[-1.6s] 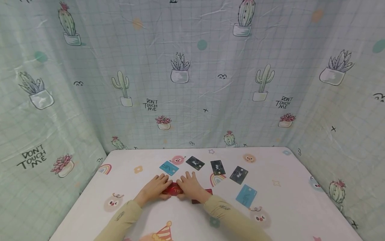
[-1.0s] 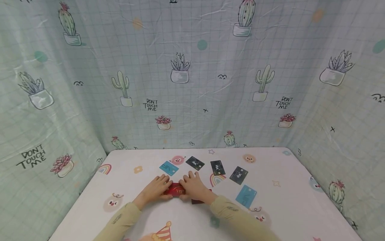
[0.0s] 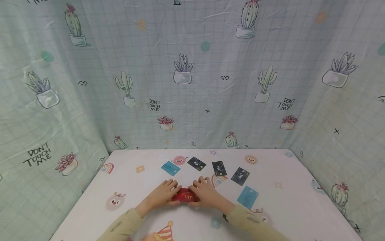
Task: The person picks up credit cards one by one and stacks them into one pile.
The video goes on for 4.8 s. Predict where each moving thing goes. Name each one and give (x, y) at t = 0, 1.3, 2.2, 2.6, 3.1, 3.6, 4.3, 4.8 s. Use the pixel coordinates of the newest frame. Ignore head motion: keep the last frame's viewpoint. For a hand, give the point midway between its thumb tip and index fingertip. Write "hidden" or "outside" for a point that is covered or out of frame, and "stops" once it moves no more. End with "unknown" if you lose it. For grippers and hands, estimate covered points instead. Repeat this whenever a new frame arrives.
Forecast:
red VIP card: (185, 195) (203, 198) stops
left hand: (180, 195) (195, 199) stops
right hand: (187, 198) (206, 199) (210, 197) stops

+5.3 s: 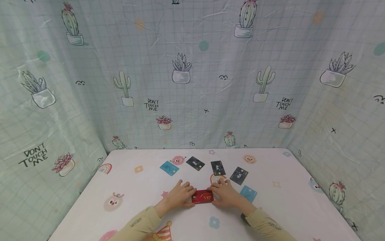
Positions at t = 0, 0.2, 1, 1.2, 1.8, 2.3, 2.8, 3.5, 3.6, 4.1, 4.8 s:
left hand: (195, 199) (195, 199) (185, 193) (182, 191) (171, 182) (168, 174) (168, 170) (166, 173) (166, 173) (166, 176) (167, 173)
right hand: (208, 197) (208, 196) (197, 189) (194, 187) (186, 182) (180, 176) (174, 176) (172, 178) (172, 178) (175, 179) (173, 176)

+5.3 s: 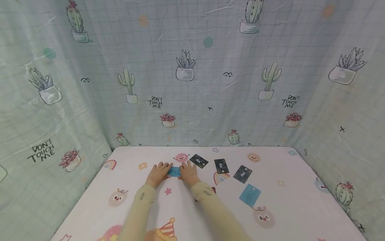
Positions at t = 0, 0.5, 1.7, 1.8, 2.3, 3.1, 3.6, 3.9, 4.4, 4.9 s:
blue VIP card: (174, 171) (175, 172) (175, 172) (175, 171) (176, 172) (179, 172) (180, 173) (183, 176) (188, 180) (193, 182)
left hand: (170, 171) (170, 172) (170, 172) (170, 172) (172, 172) (173, 173) (174, 174) (176, 177) (181, 181) (186, 183)
right hand: (178, 174) (178, 173) (177, 172) (178, 172) (178, 172) (181, 172) (181, 173) (185, 175) (189, 179) (196, 182)

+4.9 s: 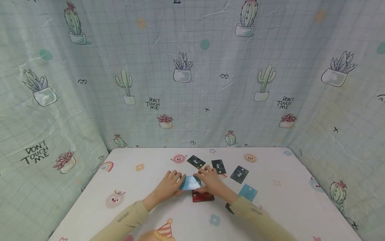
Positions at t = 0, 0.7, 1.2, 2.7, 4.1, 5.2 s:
blue VIP card: (190, 183) (202, 186) (205, 188) (205, 192) stops
left hand: (184, 184) (193, 189) (198, 191) (197, 194) (196, 198) (198, 198)
right hand: (193, 183) (205, 188) (210, 190) (210, 193) (208, 195) (211, 196)

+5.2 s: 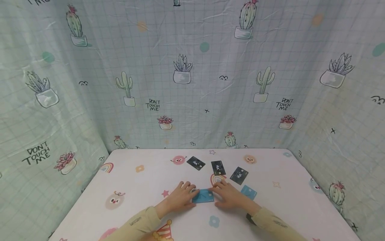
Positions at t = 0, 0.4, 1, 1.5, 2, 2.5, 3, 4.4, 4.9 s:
blue VIP card: (249, 193) (249, 193) (249, 193) (249, 193) (246, 197) (248, 197) (246, 197) stops
left hand: (197, 199) (200, 197) (214, 201) (227, 198) (240, 196) (242, 197) (240, 199) stops
right hand: (210, 197) (216, 197) (231, 199) (242, 196) (249, 192) (250, 193) (249, 195) (246, 201) (246, 201)

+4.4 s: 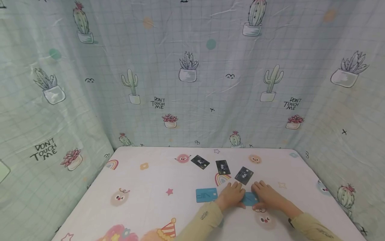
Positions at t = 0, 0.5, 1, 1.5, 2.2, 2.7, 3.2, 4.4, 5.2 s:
blue VIP card: (250, 199) (252, 199) (252, 199) (252, 200) (249, 199) (245, 200) (241, 202) (228, 202) (217, 201)
left hand: (244, 201) (244, 201) (245, 201) (245, 201) (242, 198) (237, 199) (232, 200) (220, 203) (207, 202)
right hand: (251, 202) (251, 201) (251, 201) (251, 202) (249, 200) (246, 201) (242, 202) (230, 203) (219, 202)

